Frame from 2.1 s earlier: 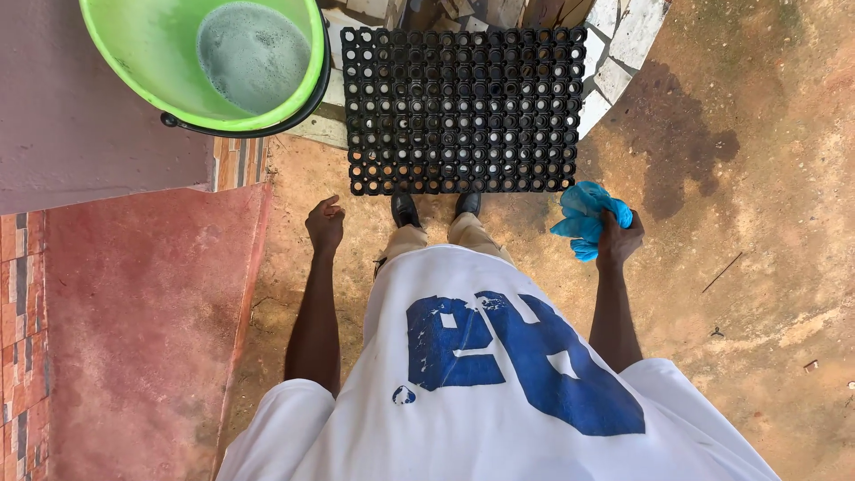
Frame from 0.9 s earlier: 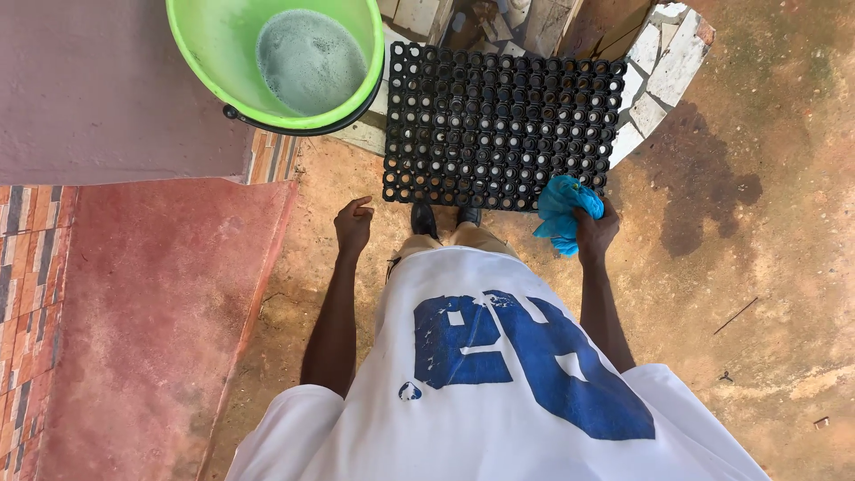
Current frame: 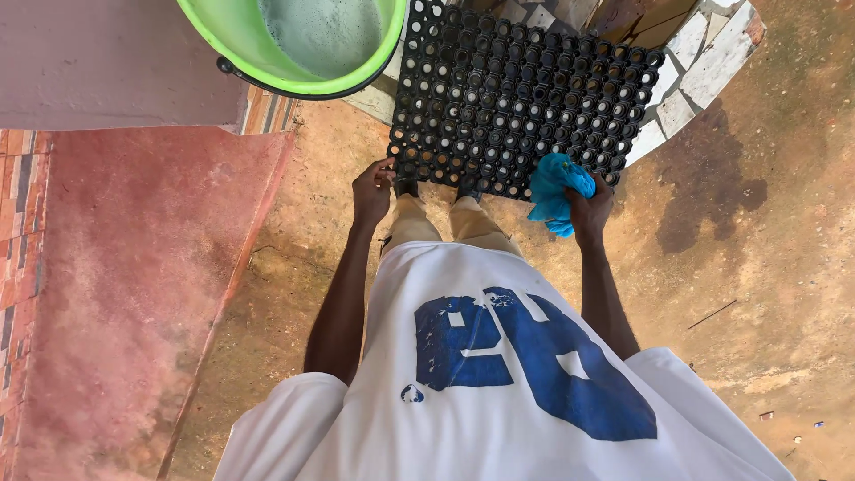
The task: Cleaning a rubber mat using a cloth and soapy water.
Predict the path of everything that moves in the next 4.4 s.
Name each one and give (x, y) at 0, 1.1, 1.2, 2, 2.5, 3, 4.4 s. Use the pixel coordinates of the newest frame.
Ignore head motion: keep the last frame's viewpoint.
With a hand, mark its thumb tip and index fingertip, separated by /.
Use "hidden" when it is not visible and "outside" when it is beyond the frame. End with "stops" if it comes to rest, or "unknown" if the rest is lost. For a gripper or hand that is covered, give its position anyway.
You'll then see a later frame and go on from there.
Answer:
blue cloth: (557, 192) (521, 170) (518, 163) (515, 105) (439, 69) outside (576, 88)
left hand: (387, 180)/(391, 161) (516, 170)/(510, 132) (507, 162)/(505, 124) (517, 106)/(511, 96) (417, 56)/(422, 40) outside (476, 53)/(455, 27)
right hand: (568, 190)/(575, 183) (558, 169)/(541, 148) (558, 162)/(550, 141) (566, 116)/(534, 98) (433, 74)/(427, 32) outside (562, 95)/(578, 69)

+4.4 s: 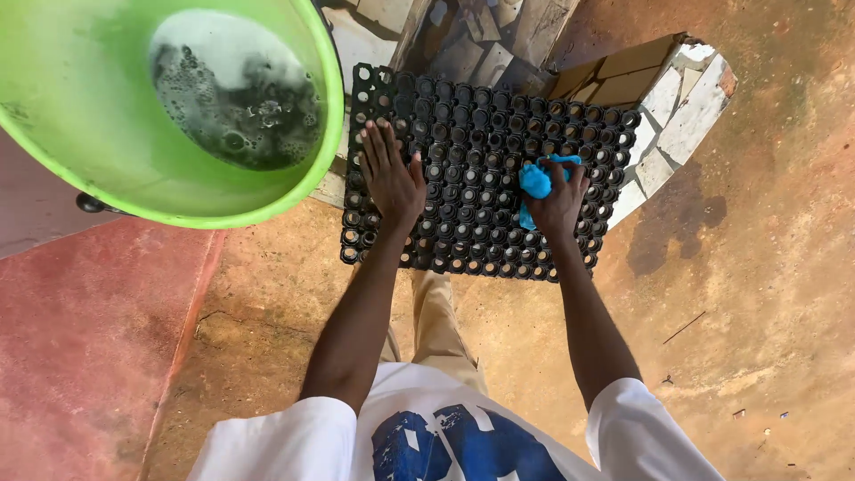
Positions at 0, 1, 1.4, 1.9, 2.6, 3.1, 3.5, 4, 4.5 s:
blue cloth: (542, 183) (544, 154) (494, 167) (477, 156) (554, 211) (561, 211) (541, 198) (551, 178) (557, 177)
left hand: (417, 151)/(388, 121) (421, 154)/(389, 122) (428, 156)/(397, 121) (431, 151)/(398, 119) (434, 152)/(403, 119) stops
right hand: (526, 188)/(545, 161) (533, 162)/(539, 148) (493, 182)/(495, 162) (469, 165)/(476, 152) (544, 235)/(548, 202) (550, 224)/(547, 204) (541, 209)/(549, 191) (552, 189)/(555, 173) (549, 192)/(562, 170)

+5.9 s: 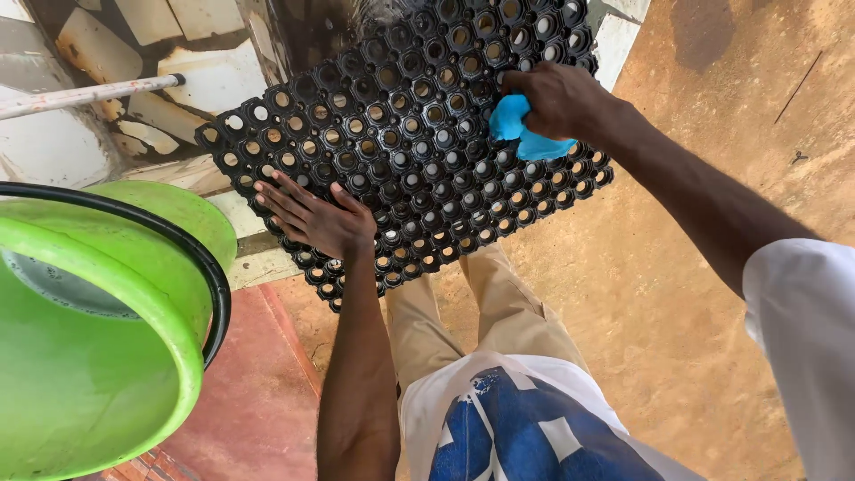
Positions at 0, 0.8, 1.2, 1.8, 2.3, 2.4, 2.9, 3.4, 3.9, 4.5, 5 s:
blue cloth: (525, 127) (507, 109) (503, 95) (496, 32) (484, 40) (474, 36) (423, 66) (377, 84) (375, 94) (394, 43) (360, 53)
left hand: (328, 178)/(271, 173) (329, 175)/(274, 166) (340, 150)/(291, 138) (400, 116)/(362, 88) (400, 114)/(361, 87) (400, 114)/(361, 87) (400, 116)/(359, 90) (404, 117)/(360, 96) (407, 118)/(356, 96) (387, 113)/(333, 98) (342, 152)/(294, 145)
right hand: (532, 109)/(511, 93) (508, 107)/(514, 84) (505, 94)/(511, 67) (508, 49)/outside (496, 53)/(462, 13) (487, 45)/(466, 3) (435, 91)/(411, 52) (397, 98)/(364, 62) (376, 98)/(358, 61) (386, 36)/(374, 29) (362, 53)/(347, 19)

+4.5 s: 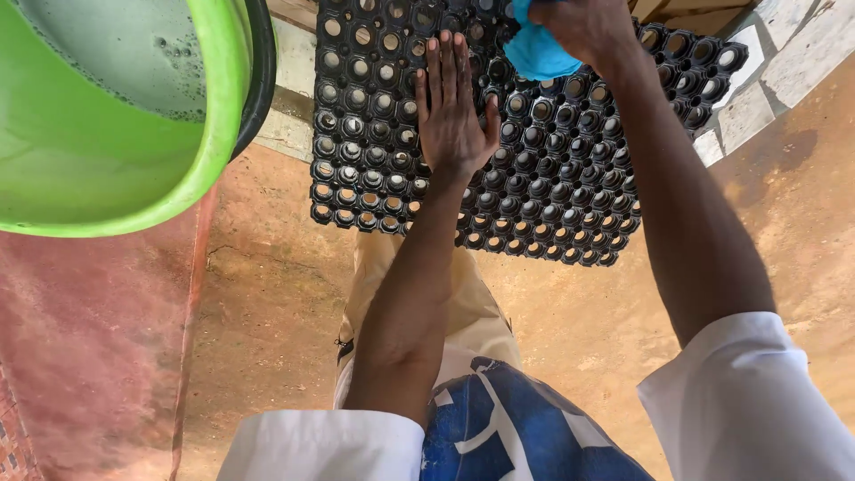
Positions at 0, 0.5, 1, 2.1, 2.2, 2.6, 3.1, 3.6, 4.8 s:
blue cloth: (538, 44) (499, 26) (591, 97) outside (448, 7) (605, 137) (378, 86) (514, 129) (635, 127)
left hand: (490, 98)/(457, 43) (425, 98)/(391, 54) (421, 85)/(385, 35) (413, 91)/(375, 43) (416, 87)/(378, 36) (417, 86)/(378, 28) (349, 102)/(339, 65) (359, 92)/(366, 65) (550, 82)/(535, 32)
right hand: (538, 32)/(533, 17) (502, 27)/outside (568, 123)/(578, 96) (413, 18)/outside unknown

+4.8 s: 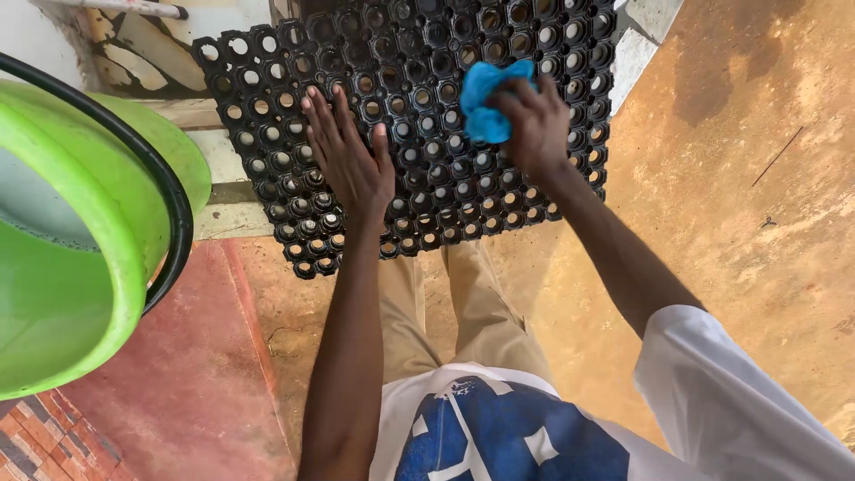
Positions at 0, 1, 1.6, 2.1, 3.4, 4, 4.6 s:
black perforated rubber mat: (421, 134) (421, 134) (421, 134) (421, 134) (429, 99) (428, 191) (424, 93)
blue cloth: (490, 98) (606, 34) (603, 42) (478, 165) (613, 167) (810, 37) (544, 21)
left hand: (368, 119)/(335, 87) (385, 119)/(337, 87) (390, 114)/(340, 84) (385, 117)/(340, 86) (290, 248)/(262, 234) (79, 231)/(126, 212) (281, 112)/(245, 73)
right hand: (497, 116)/(489, 106) (608, 57)/(605, 23) (597, 34)/(616, 22) (464, 166)/(469, 156) (617, 169)/(616, 149) (804, 39)/(802, 24) (534, 50)/(557, 2)

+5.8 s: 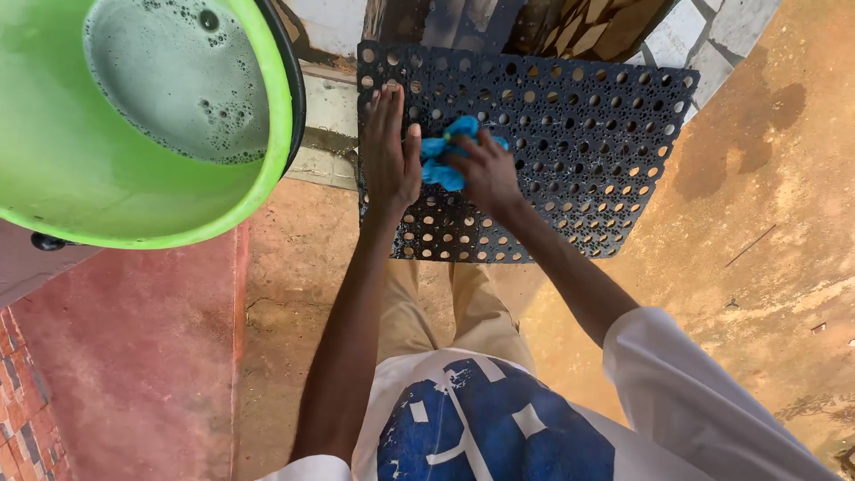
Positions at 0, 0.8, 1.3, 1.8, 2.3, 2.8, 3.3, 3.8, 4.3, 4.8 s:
blue cloth: (450, 154) (496, 78) (613, 145) (692, 213) (431, 243) (626, 238) (691, 206) (715, 116) outside outside
left hand: (415, 123)/(398, 85) (442, 134)/(399, 102) (443, 134)/(404, 100) (422, 160)/(414, 126) (387, 227)/(374, 206) (481, 219)/(451, 188) (547, 136)/(506, 111) (552, 130)/(518, 103) (558, 121)/(523, 93) (556, 121)/(520, 94)
right hand: (462, 172)/(459, 161) (495, 112)/(483, 76) (589, 166)/(601, 148) (656, 214)/(674, 202) (438, 262)/(421, 243) (597, 241)/(631, 236) (683, 206)/(708, 195) (717, 104)/(733, 84) (762, 21)/outside (796, 60)/(842, 3)

